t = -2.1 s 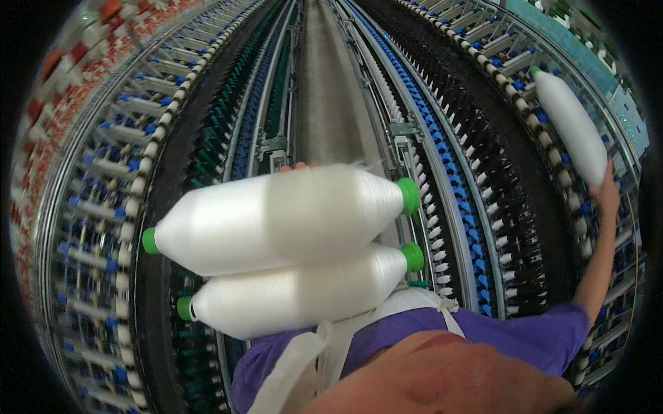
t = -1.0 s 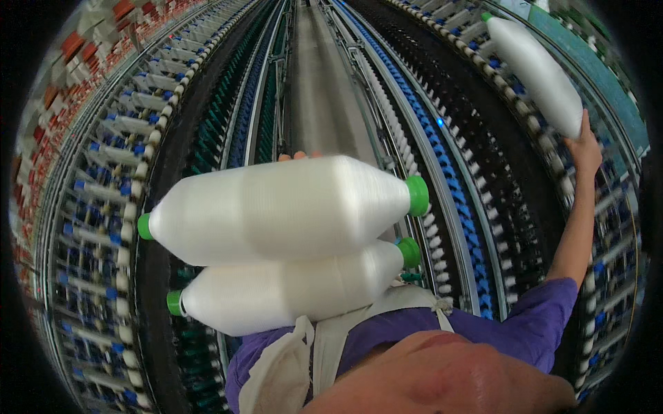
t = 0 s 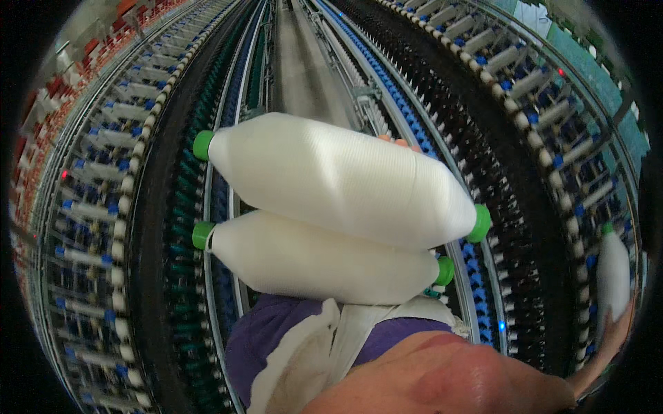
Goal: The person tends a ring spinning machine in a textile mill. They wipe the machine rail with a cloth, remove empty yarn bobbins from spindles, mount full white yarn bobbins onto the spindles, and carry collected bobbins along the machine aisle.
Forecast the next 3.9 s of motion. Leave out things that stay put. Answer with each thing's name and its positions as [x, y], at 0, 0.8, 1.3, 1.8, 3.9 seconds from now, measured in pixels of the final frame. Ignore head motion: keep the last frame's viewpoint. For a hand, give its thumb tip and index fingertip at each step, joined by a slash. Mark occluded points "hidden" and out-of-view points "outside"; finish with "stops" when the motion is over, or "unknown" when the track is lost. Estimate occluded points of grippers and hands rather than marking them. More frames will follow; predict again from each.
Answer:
full white yarn bobbin on green tube: [340, 181] [360, 9] outside outside hidden
full white yarn bobbin on green tube: [323, 264] [285, 59] [276, 21] outside hidden
left hand: [346, 188]/[355, 191] [316, 23]/[333, 28] [290, 11]/[297, 15] outside outside
right hand: [611, 303]/[630, 284] [388, 42]/[403, 19] [429, 8]/outside outside outside

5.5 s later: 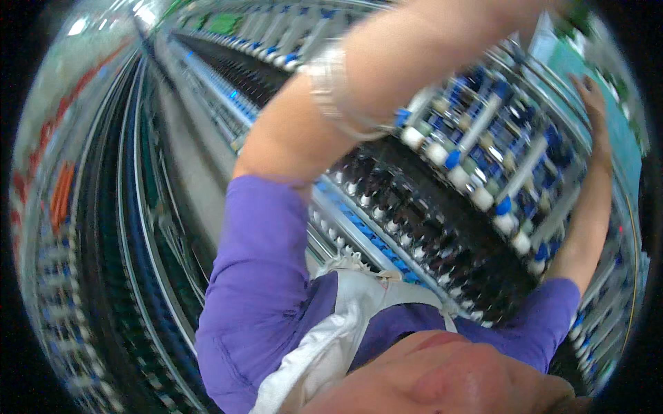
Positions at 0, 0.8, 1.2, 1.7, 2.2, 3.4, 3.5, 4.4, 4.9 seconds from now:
left hand: [458, 2]/outside [511, 52]/[512, 37] [565, 133]/[568, 121] [537, 162]/[535, 172] [541, 170]/[532, 168] [295, 290]/[297, 292] [276, 283]/[279, 285] [215, 184]/[217, 182] [212, 0]/outside
right hand: [577, 74]/[585, 74] [549, 137]/[550, 140] [552, 135]/[554, 144] [543, 139]/[535, 149] [546, 148]/[545, 162] unknown

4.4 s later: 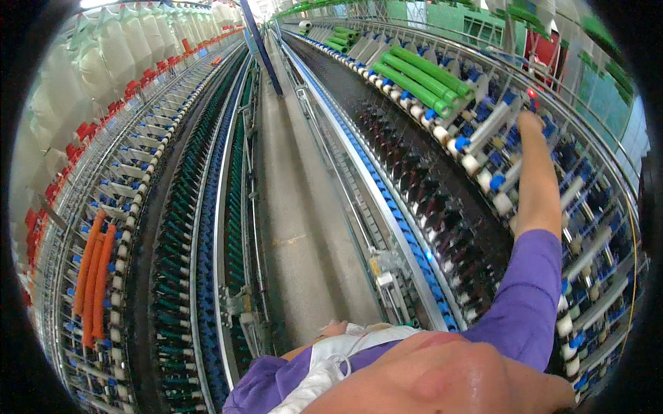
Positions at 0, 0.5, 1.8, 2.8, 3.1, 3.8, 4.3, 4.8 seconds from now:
left hand: [346, 346]/[347, 336] [402, 17]/[391, 5] [556, 410]/[581, 386] unknown
right hand: [522, 117]/[526, 115] [534, 140]/[542, 133] outside unknown

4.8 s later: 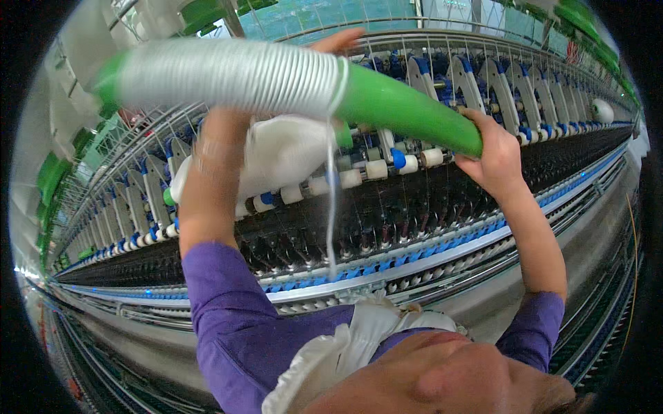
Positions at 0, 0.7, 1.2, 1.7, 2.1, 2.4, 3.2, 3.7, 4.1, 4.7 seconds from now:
full white yarn bobbin on green tube: [267, 157] [267, 157] [267, 157] [267, 157] [267, 157] [267, 157] [203, 66] hidden outside [168, 9]
green bobbin tube: [311, 88] [448, 184] [451, 197] [444, 170] [480, 120] [490, 127] stops
wad of white roving fibre: [233, 76] [424, 97] [424, 113] [363, 76] [435, 227] hidden hidden hidden hidden hidden
left hand: [347, 113]/[359, 39] [426, 82]/[433, 87] [420, 80]/[428, 87] [377, 71]/[373, 72] [422, 230]/[418, 228] [371, 347]/[373, 345] [240, 222]/[244, 203] unknown
right hand: [459, 154]/[468, 114] [449, 279]/[449, 260] [458, 289]/[457, 273] [486, 248]/[489, 227] [477, 113]/[482, 94] [374, 140]/[363, 102] [256, 210]/[275, 159] [102, 11]/outside [108, 64]/[133, 15] outside

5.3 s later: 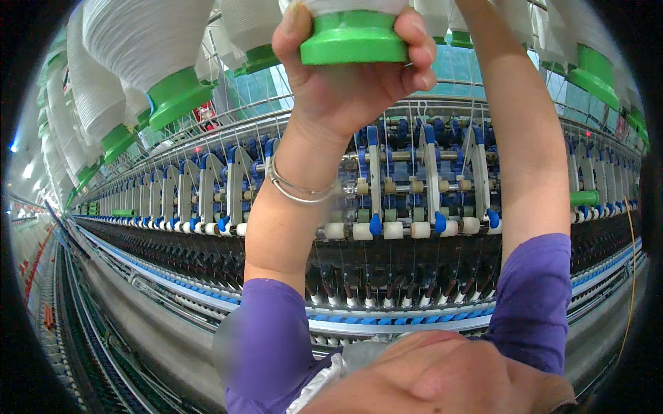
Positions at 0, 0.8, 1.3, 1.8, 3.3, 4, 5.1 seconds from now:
full white yarn bobbin on green tube: [352, 16] [332, 8] [316, 33] hidden hidden hidden hidden
left hand: [259, 17]/outside outside/[370, 2] [340, 42]/[376, 37] [284, 88]/[307, 78] [437, 169]/[429, 164] [463, 227]/[465, 225] [451, 215]/[448, 214]
right hand: outside outside outside [440, 103]/[444, 95] [451, 131]/[462, 142] [436, 164]/[445, 173] [475, 175]/[481, 169]

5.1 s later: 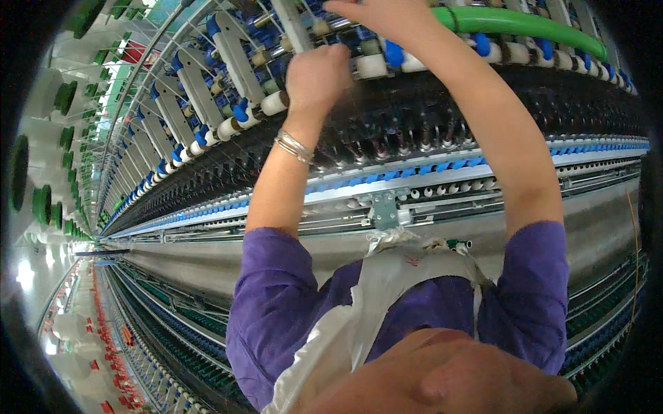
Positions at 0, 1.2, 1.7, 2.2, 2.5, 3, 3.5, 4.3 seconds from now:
left hand: [345, 58]/[339, 58] [573, 248]/[569, 248] unknown
right hand: [333, 1]/outside [633, 227]/[633, 225] unknown

